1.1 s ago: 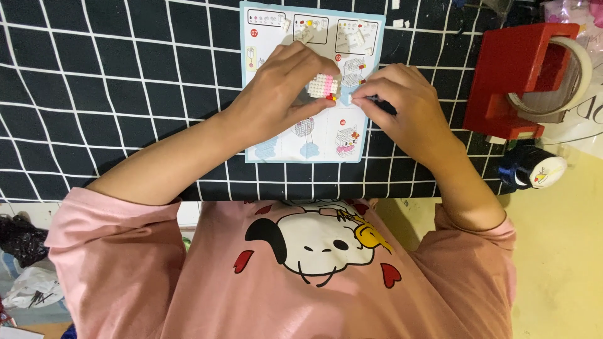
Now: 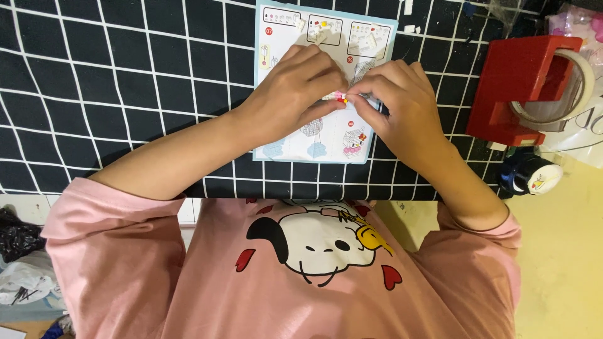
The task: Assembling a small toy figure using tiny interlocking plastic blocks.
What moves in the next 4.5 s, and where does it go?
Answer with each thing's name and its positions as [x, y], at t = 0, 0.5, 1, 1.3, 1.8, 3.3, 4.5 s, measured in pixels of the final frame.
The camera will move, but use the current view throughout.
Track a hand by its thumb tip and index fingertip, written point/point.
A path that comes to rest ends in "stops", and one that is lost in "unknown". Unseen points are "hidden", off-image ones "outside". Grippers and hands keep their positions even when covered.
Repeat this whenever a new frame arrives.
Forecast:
right hand: [350, 95]/[353, 91] [353, 93]/[357, 88] [351, 94]/[355, 91] [358, 93]/[356, 89] [393, 71]/[392, 70] [410, 62]/[408, 60] [356, 97]/[352, 89]

